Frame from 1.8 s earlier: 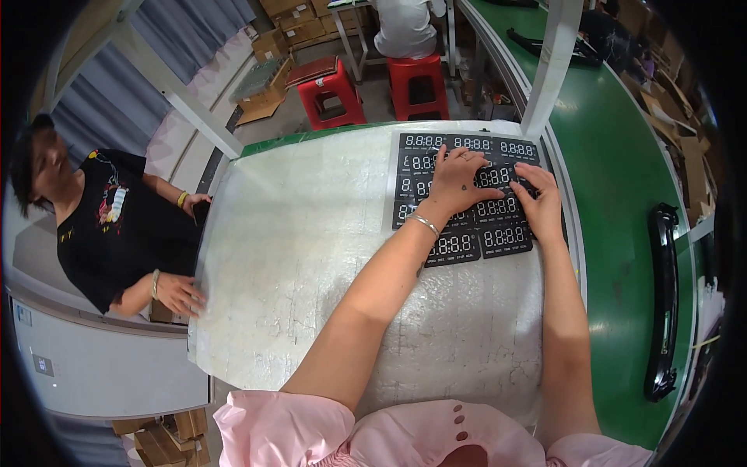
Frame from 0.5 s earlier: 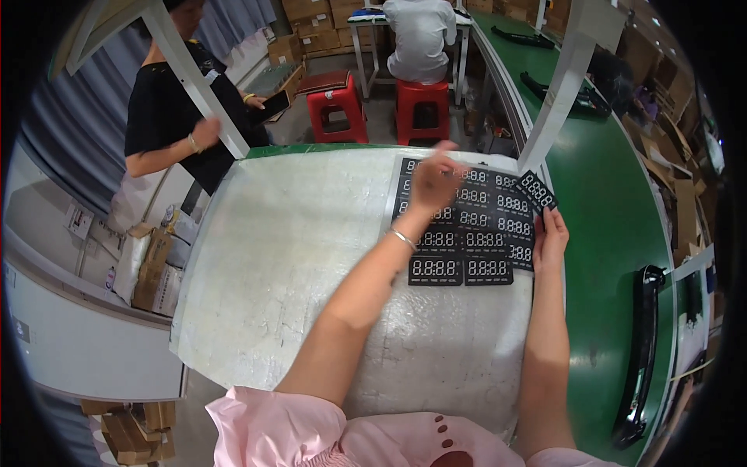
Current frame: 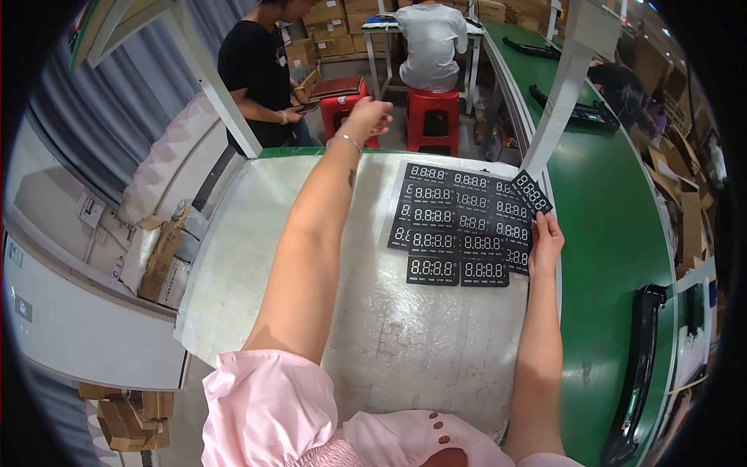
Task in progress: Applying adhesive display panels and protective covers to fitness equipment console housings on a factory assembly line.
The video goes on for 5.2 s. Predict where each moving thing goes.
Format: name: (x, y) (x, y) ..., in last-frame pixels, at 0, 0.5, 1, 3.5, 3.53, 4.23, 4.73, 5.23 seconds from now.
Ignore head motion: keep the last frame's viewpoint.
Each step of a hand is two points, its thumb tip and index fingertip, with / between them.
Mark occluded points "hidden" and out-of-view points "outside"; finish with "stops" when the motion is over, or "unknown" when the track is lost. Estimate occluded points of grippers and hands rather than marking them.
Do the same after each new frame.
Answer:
black digit display sticker: (531, 193) (531, 194) (532, 194) (580, 181) (587, 175) (597, 146) (677, 331) (636, 341)
black console housing: (572, 110) (572, 110) (572, 110) (572, 110) (572, 110) (597, 154) (590, 296) (421, 399)
left hand: (391, 107)/(383, 104) (461, 315)/(475, 293) (444, 297)/(450, 284) (438, 304)/(444, 296) (438, 304)/(444, 295) (457, 324)/(463, 309) (572, 356)/(605, 349) (284, 323)/(298, 299)
right hand: (538, 212)/(538, 210) (540, 210)/(538, 210) (543, 210)/(541, 211) (574, 198)/(575, 200) (583, 192)/(584, 192) (584, 171)/(600, 151) (611, 378)/(665, 357) (635, 384)/(633, 351)

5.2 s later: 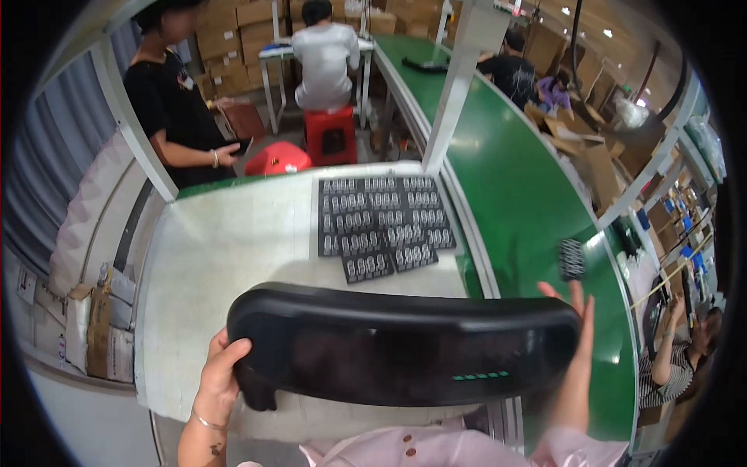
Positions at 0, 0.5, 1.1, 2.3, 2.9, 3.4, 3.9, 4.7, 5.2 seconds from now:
black digit display sticker: (572, 259) (462, 216) (489, 236) (487, 233) (473, 260) (398, 305) (395, 312) stops
black console housing: (403, 348) (341, 329) (347, 330) (334, 334) (346, 330) (333, 334) stops
left hand: (245, 341)/(250, 318) (432, 363)/(409, 304) (435, 386)/(448, 364) (283, 364)/(241, 336) (426, 389)/(434, 364) (376, 361)/(351, 298) (379, 361)/(352, 301) (378, 361)/(355, 300) (377, 364)/(348, 293)
right hand: (589, 290)/(573, 269) (446, 271)/(474, 234) (473, 279)/(491, 258) (481, 272)/(491, 250) (492, 270)/(494, 258) (423, 308)/(420, 279) (421, 315)/(417, 286) stops

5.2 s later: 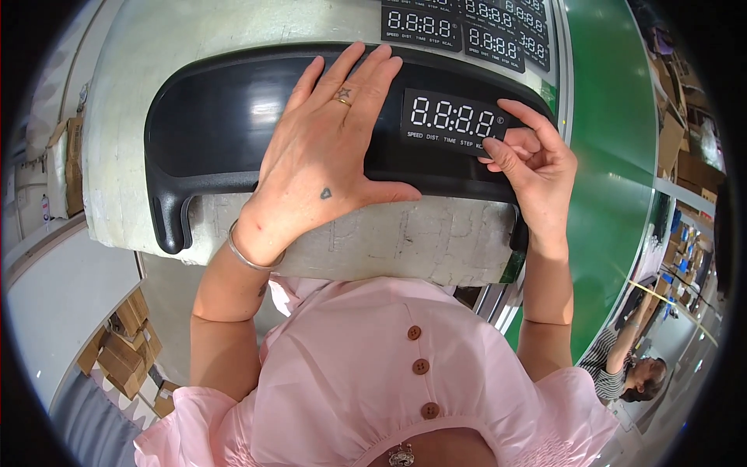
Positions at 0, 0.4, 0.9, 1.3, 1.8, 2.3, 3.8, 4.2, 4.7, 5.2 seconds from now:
black digit display sticker: (452, 121) (452, 124) (451, 126) (452, 129) (450, 131) (452, 131) (445, 130) (444, 122) (542, 225) hidden
black console housing: (344, 121) (354, 116) (365, 116) (373, 112) (388, 107) (387, 105) (409, 112) (408, 113) hidden (655, 170)
left hand: (401, 187)/(397, 60) (403, 189)/(388, 90) (405, 192)/(394, 99) (405, 195)/(401, 103) (403, 195)/(400, 105) (405, 198)/(397, 105) (391, 196)/(400, 121) (373, 188)/(387, 140) (370, 319)/(339, 326) (486, 36)/(483, 5)
right hand: (487, 144)/(497, 103) (485, 147)/(497, 104) (485, 147)/(496, 104) (484, 150)/(496, 107) (482, 134)/(493, 111) (487, 132)/(503, 108) (508, 128)/(539, 118) (429, 136)/(469, 55) (501, 170)/(524, 98) (641, 196)/(654, 198)

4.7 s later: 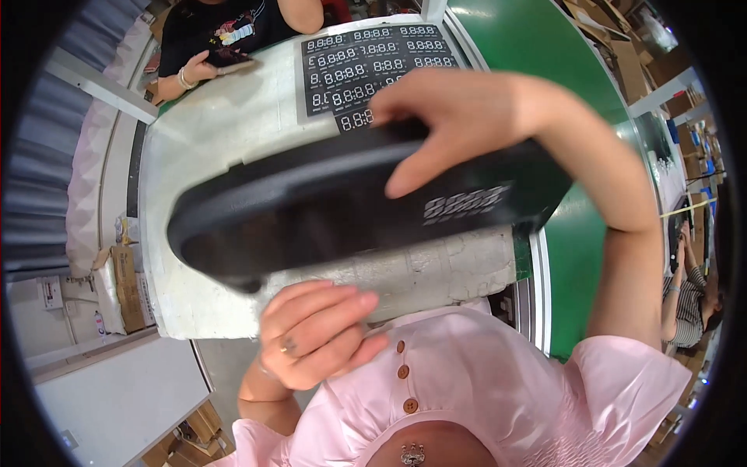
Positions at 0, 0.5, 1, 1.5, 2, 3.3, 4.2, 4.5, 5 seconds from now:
black console housing: (356, 204) (595, 98) (581, 89) stops
black digit display sticker: (390, 88) (390, 88) (390, 88) (390, 88) (390, 88) (413, 82) (440, 11) (464, 31) (456, 22)
left hand: (379, 319)/(352, 322) (403, 103)/(391, 80) (420, 103)/(401, 68) (426, 111)/(410, 76) (423, 109)/(408, 72) (424, 108)/(407, 69) (416, 67)/(413, 58) (495, 168)/(484, 160) (491, 200)/(480, 189)
right hand: (405, 186)/(415, 136) (609, 132)/(620, 125) (447, 80)/(447, 58) (432, 94)/(430, 71) (430, 92)/(429, 80) (430, 92)/(428, 81) (465, 35)/(453, 33) (477, 52)/(471, 49) (471, 50)/(468, 50)

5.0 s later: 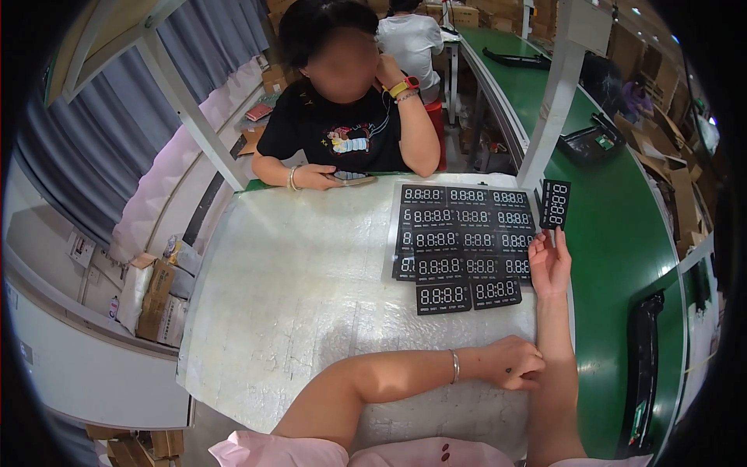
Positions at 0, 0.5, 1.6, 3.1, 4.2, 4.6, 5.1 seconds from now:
black digit display sticker: (554, 204) (559, 209) (662, 276) (558, 355) (445, 401) stops
black console housing: (588, 141) (588, 141) (619, 268) (419, 398) (387, 391) stops
left hand: (532, 387)/(526, 375) (530, 385)/(523, 372) (580, 347)/(598, 332) outside/(531, 465) (427, 428)/(413, 369) stops
right hand: (558, 229)/(556, 228) (565, 225)/(564, 231) (611, 330)/(659, 299) (569, 350)/(583, 323) (487, 380)/(486, 356) stops

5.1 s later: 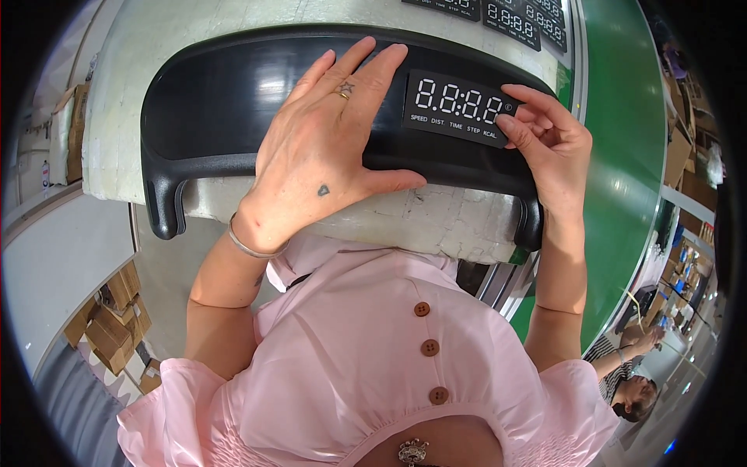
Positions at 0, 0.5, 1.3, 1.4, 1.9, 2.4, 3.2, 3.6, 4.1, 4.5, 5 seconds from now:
black digit display sticker: (459, 107) (458, 112) (455, 116) (454, 117) (452, 121) (453, 123) (450, 120) (452, 111) (569, 216) hidden hidden
black console housing: (344, 102) (352, 102) (364, 100) (365, 100) (374, 103) (382, 103) (388, 111) (399, 108) (518, 109) (668, 158) (652, 188)
left hand: (402, 173)/(403, 54) (402, 179)/(399, 55) (406, 184)/(398, 84) (408, 183)/(400, 88) (408, 187)/(401, 88) (400, 190)/(407, 90) (398, 192)/(412, 119) (385, 196)/(399, 144) (402, 236)/(394, 238) (435, 65)/(454, 32) (493, 44)/(506, 1)
right hand: (497, 122)/(502, 86) (496, 126)/(501, 88) (496, 126)/(499, 93) (494, 127)/(497, 94) (489, 129)/(494, 98) (489, 124)/(510, 92) (502, 128)/(540, 88) (475, 177)/(491, 49) (593, 208)/(577, 144) (653, 205)/(666, 206) (563, 70)/(573, 52)

